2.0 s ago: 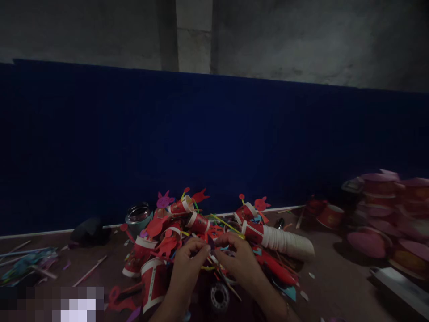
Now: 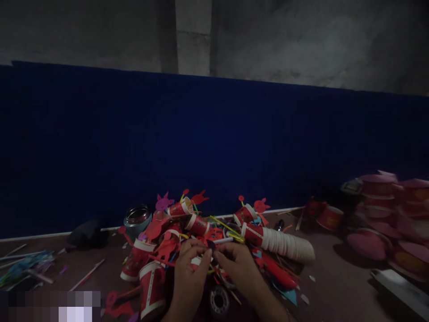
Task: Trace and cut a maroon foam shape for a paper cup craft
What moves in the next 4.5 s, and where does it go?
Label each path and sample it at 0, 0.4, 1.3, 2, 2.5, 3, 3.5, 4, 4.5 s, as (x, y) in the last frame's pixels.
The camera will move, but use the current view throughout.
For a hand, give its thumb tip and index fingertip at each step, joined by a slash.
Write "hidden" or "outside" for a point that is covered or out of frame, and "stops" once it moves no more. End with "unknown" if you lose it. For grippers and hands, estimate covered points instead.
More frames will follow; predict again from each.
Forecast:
red paper cup with yellow stick: (196, 267) (196, 267) (198, 268) (196, 268) (196, 267) (194, 265) (196, 267) (189, 285) (189, 285)
left hand: (209, 249)/(210, 258) (211, 251)/(211, 258) (210, 253)/(211, 259) (209, 252)/(210, 258) (208, 252)/(209, 259) (206, 249)/(207, 255) (210, 251)/(210, 258) (199, 239)/(197, 245) (207, 256)/(206, 259)
right hand: (215, 252)/(214, 263) (214, 252)/(214, 262) (215, 252)/(217, 265) (214, 252)/(217, 263) (213, 253)/(214, 264) (215, 250)/(211, 260) (217, 254)/(217, 263) (219, 260)/(215, 260) (214, 256)/(209, 256)

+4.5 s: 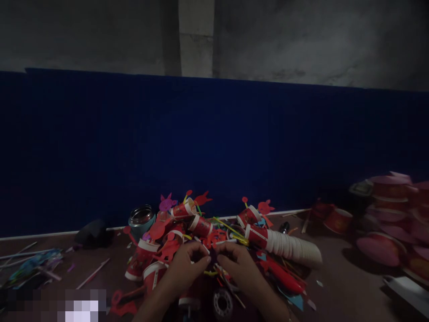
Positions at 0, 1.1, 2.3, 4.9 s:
red paper cup with yellow stick: (191, 292) hidden hidden (190, 280)
maroon foam circle: (212, 256) (213, 259) (218, 267) (188, 247)
left hand: (210, 258)/(209, 261) (213, 293)/(219, 292) (210, 305)/(220, 305) (195, 243)/(199, 239)
right hand: (217, 258)/(212, 258) (225, 242)/(225, 245) (220, 256)/(218, 251) (216, 296)/(208, 286)

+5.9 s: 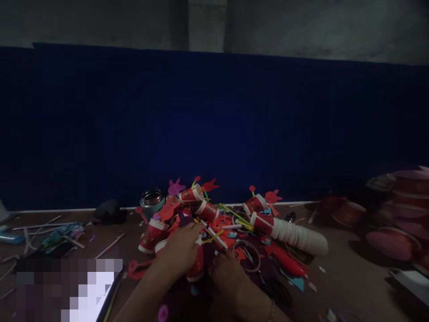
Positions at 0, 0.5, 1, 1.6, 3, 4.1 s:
right hand: (211, 276)/(210, 276) (212, 285)/(212, 277) (219, 282)/(216, 280) (211, 271)/(209, 273) (208, 280)/(208, 283) (259, 242)/(253, 243)

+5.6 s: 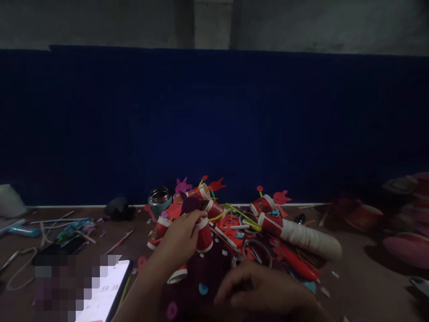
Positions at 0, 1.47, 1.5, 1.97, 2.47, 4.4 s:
red paper cup with yellow stick: (203, 235) (208, 248) (208, 249) (207, 250) (204, 251) (199, 247)
maroon foam circle: (190, 206) (195, 216) stops
maroon foam sheet: (211, 273) (211, 273) (211, 273) (211, 273) (211, 273) (220, 272)
left hand: (198, 225)/(208, 217) (202, 238)/(214, 230) (203, 240)/(215, 231) (199, 246)/(215, 232) (200, 244)/(214, 231) (231, 291)/(233, 286)
right hand: (235, 302)/(216, 301) (227, 273)/(223, 260) (227, 272)/(224, 261) (226, 272)/(222, 262) (228, 275)/(215, 257) (232, 256)/(222, 254)

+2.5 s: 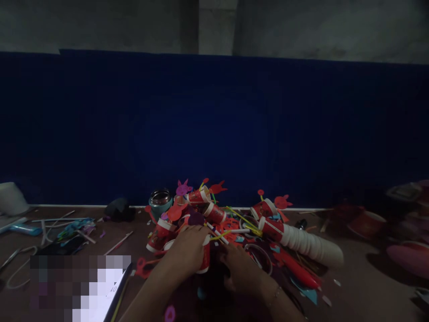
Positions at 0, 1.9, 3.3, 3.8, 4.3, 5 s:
black-handled scissors: hidden hidden hidden hidden (240, 276) (234, 291)
maroon foam sheet: (214, 292) (220, 276) (234, 318) (232, 316) (222, 291) (226, 283)
left hand: (200, 247)/(214, 234) (231, 297)/(232, 292) (228, 266)/(229, 275) (220, 263)/(223, 262) (220, 281)/(214, 265) (216, 266)/(212, 259)
right hand: (228, 280)/(215, 261) (232, 261)/(222, 258) (302, 308)/(272, 275) unknown

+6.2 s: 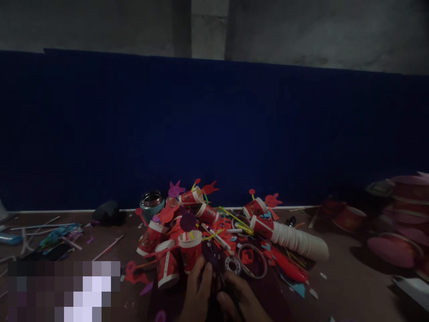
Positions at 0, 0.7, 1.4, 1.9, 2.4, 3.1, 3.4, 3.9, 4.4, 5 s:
black-handled scissors: (225, 288) (228, 289) (230, 286) (232, 287) (233, 285) (243, 270) (242, 272) (229, 288) stops
maroon foam sheet: (216, 280) (216, 280) (218, 281) (219, 283) (222, 285) (226, 289) (224, 286) (217, 280) stops
right hand: (221, 296)/(214, 291) (220, 296)/(223, 295) (222, 298)/(228, 296) (224, 300)/(231, 297) (229, 306)/(234, 298) (232, 268)/(234, 275) (229, 269)/(232, 276) (227, 302)/(221, 293) (227, 300)/(224, 296) (225, 297)/(228, 297)

